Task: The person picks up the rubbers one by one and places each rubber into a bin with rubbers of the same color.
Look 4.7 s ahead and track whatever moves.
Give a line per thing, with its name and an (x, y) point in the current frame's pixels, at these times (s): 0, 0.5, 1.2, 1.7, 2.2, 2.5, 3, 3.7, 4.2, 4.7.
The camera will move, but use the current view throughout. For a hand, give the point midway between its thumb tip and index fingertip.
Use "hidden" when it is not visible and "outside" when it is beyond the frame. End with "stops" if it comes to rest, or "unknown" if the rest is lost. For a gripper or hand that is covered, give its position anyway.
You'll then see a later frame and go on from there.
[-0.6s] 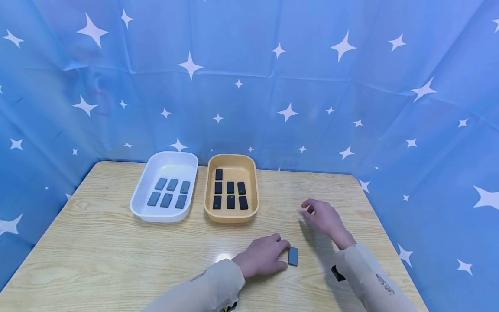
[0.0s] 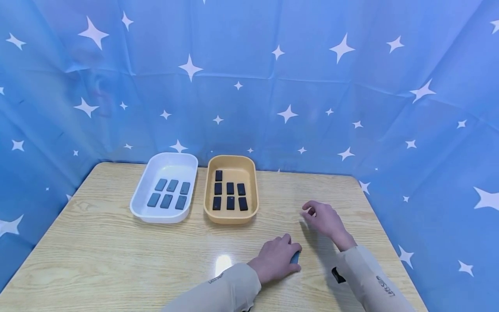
blue-gray rectangular rubber: (296, 257) (293, 258) (283, 258) (273, 259) (260, 257) (252, 256) (240, 247) (227, 230) (214, 216) (198, 200)
left hand: (307, 261) (302, 261) (293, 263) (283, 264) (270, 263) (263, 263) (252, 252) (239, 234) (225, 220) (210, 202)
right hand: (310, 211) (309, 213) (306, 213) (302, 214) (300, 215) (300, 215) stops

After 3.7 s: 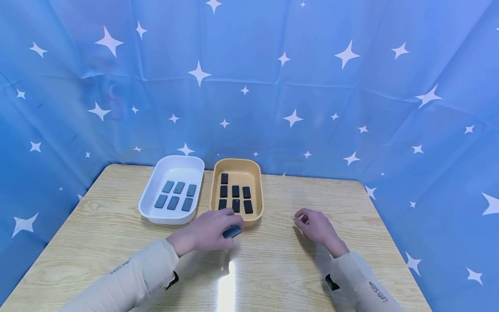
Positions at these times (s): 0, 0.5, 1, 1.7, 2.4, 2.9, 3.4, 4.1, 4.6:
blue-gray rectangular rubber: (232, 231) (220, 217) (205, 201) (189, 178) (177, 169) (177, 171) (180, 173) stops
left hand: (245, 236) (230, 222) (216, 203) (200, 179) (186, 172) (184, 173) (184, 175) (181, 169) (188, 177)

